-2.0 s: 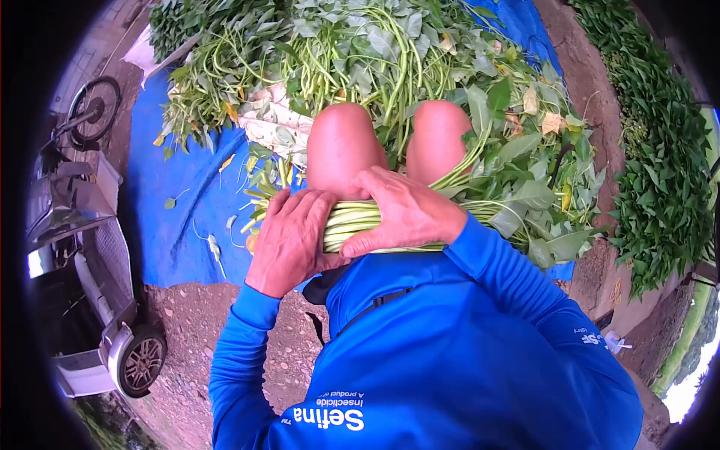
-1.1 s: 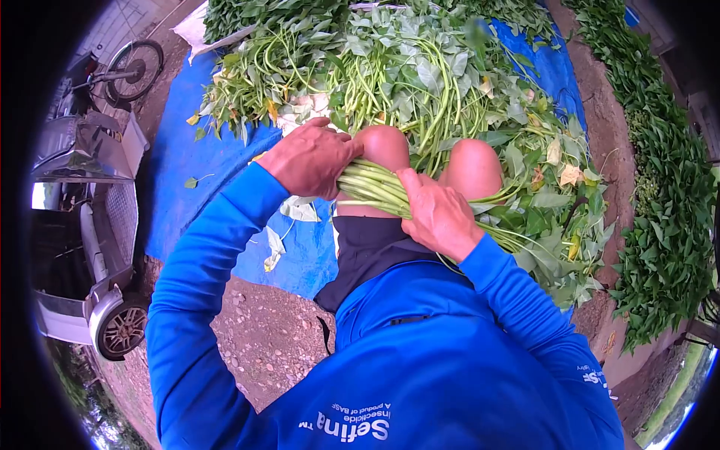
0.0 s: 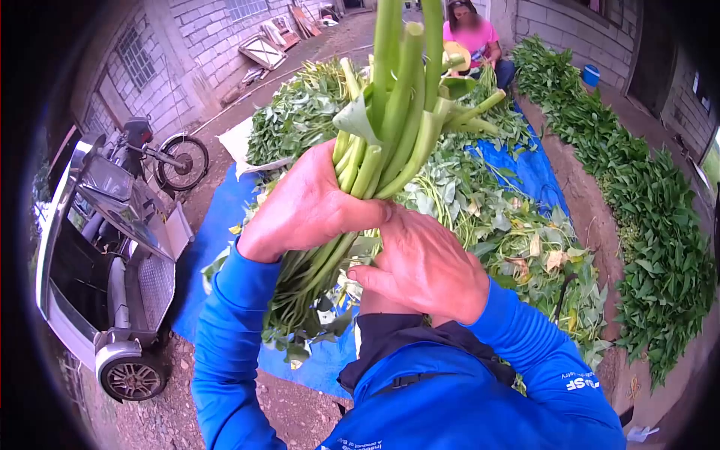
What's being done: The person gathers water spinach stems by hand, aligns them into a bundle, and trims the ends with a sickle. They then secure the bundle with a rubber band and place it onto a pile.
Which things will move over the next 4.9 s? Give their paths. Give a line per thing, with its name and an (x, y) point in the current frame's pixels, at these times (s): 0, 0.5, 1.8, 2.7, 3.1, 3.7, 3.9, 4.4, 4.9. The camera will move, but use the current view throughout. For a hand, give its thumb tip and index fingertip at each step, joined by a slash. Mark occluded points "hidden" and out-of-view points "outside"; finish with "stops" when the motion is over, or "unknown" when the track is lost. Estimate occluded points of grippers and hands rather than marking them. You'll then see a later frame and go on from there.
bundle of water spinach: (343, 208) (436, 346) (467, 325) (436, 312) (449, 291) (374, 278) (406, 302) (417, 283) (414, 291)
left hand: (386, 217)/(395, 181) (464, 342)/(459, 324) (465, 336)/(470, 307) (458, 308)/(465, 296) (446, 294)/(461, 292) (393, 291)/(392, 273) (423, 297)/(428, 273) (436, 266)/(441, 255) (435, 238)/(441, 261)
right hand: (362, 273)/(372, 207) (495, 327)/(494, 316) (489, 300)/(486, 295) (485, 276)/(476, 246) (468, 250)/(460, 236) (394, 220)/(394, 210) (413, 239)/(422, 216) (491, 224)/(496, 218) (460, 238)/(459, 237)

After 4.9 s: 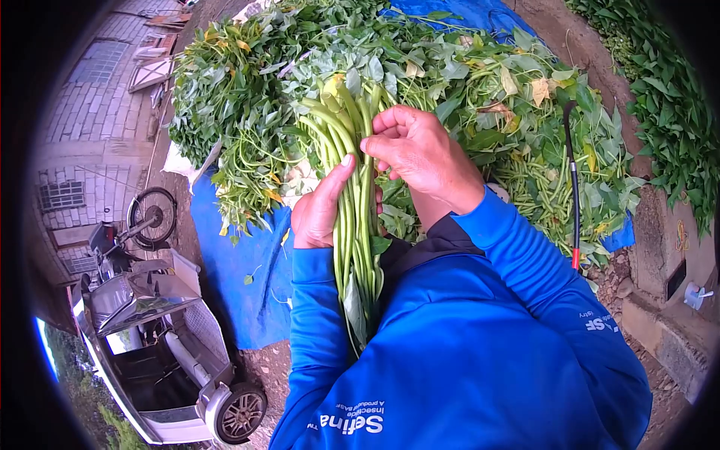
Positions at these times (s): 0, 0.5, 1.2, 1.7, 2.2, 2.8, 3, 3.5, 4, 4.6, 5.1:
bundle of water spinach: (356, 231) (364, 230) (147, 261) (342, 260) (449, 225) (451, 223) (435, 215) (425, 227) (407, 229) (285, 308) (358, 258)
sickle with red-tipped handle: (575, 180) (575, 180) (576, 184) (608, 192) (574, 221) (558, 205) (563, 215) (587, 180) (569, 205) stops
left hand: (342, 156)/(374, 172) (385, 187)/(382, 173) (82, 257)/(85, 241) (361, 243)/(365, 202) (498, 208)/(499, 190) (498, 212)/(496, 199) (469, 199)/(476, 174) (461, 213)/(465, 180) (439, 202)/(454, 179) (311, 284)/(311, 232) (361, 204)/(382, 189)
right hand: (365, 144)/(371, 137) (358, 139)/(357, 129) (573, 192)/(580, 191) (606, 190)/(602, 187) (578, 240)/(577, 212) (555, 221)/(560, 197) (563, 225)/(567, 209) (576, 177)/(584, 166) (419, 151)/(403, 100) (241, 184)/(260, 138) (371, 186)/(385, 189)

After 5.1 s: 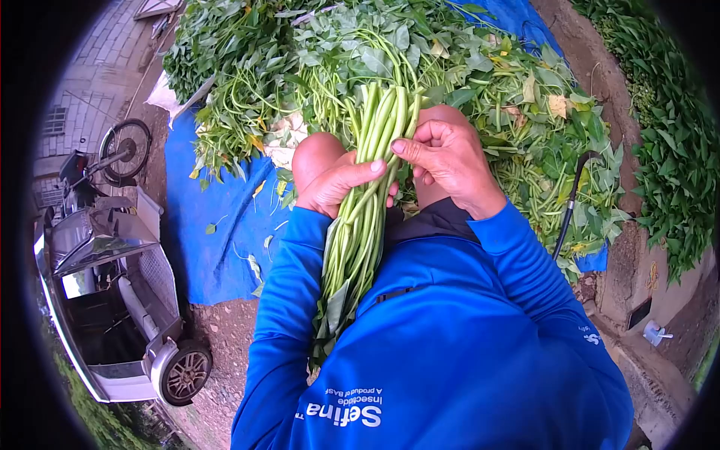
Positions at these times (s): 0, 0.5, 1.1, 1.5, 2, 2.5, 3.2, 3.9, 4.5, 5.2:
bundle of water spinach: (360, 219) (363, 211) (404, 226) (408, 229) (413, 231) (402, 227) (349, 190) (326, 196) (132, 231) (412, 224)
left hand: (381, 160)/(398, 151) (379, 137)/(406, 163) (455, 216)/(462, 189) (462, 219)/(465, 194) (465, 227)/(471, 204) (459, 220)/(468, 206) (376, 159)/(373, 132) (354, 166)/(351, 111) (62, 227)/(58, 195) (420, 229)/(424, 203)
right hand: (397, 143)/(406, 152) (403, 134)/(399, 121) (501, 136)/(511, 117) (484, 168)/(477, 151) (476, 168)/(470, 157) (471, 186)/(459, 159) (445, 58)/(452, 16) (300, 82)/(330, 21) (335, 24)/(323, 13) (568, 298)/(567, 296)

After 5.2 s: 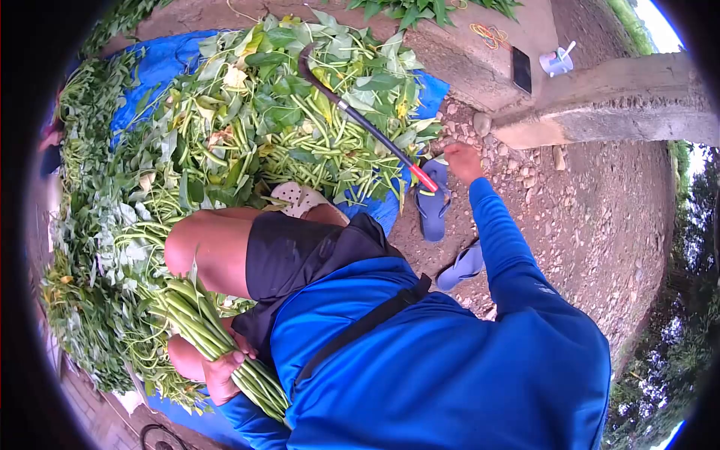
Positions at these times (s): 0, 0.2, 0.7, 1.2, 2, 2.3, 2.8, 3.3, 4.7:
bundle of water spinach: (231, 354) (223, 341) (224, 333) (223, 330) (220, 361) (212, 343) (227, 306) (239, 312) (245, 348)
green rubber band: hidden hidden hidden hidden hidden hidden hidden (205, 245) (235, 316)
left hand: (233, 355)/(224, 326) (230, 332)/(215, 305) (234, 328)/(222, 309) (241, 321)/(232, 309) (232, 345)/(168, 307) (142, 316)/(172, 278) (172, 282)/(182, 268) (197, 273)/(200, 283) (205, 368)/(175, 323)
right hand: (446, 152)/(445, 152) (449, 178)/(448, 178) (492, 36)/(493, 35) (513, 4)/(513, 2) (184, 336)/(165, 301) (185, 348)/(165, 315) (211, 308)/(211, 294) (266, 216)/(234, 208) (221, 282)/(223, 305)

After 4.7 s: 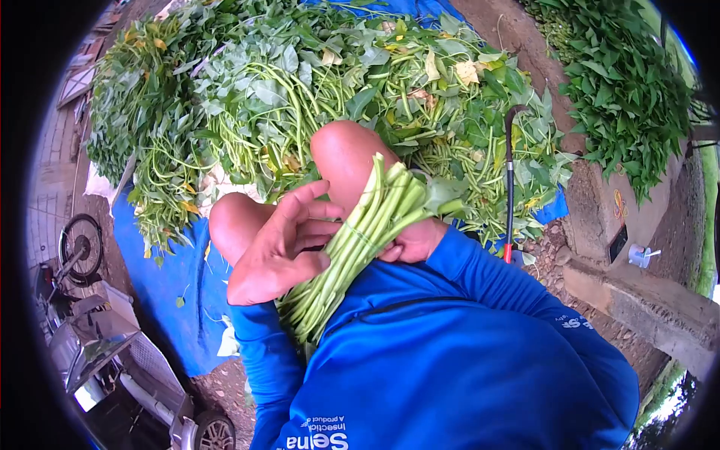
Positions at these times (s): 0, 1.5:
bundle of water spinach: (338, 264) (308, 257)
green rubber band: (360, 234) (320, 216)
left hand: (329, 253)/(325, 187) (332, 264)/(337, 219)
right hand: (376, 198)/(361, 216) (412, 172)/(407, 118)

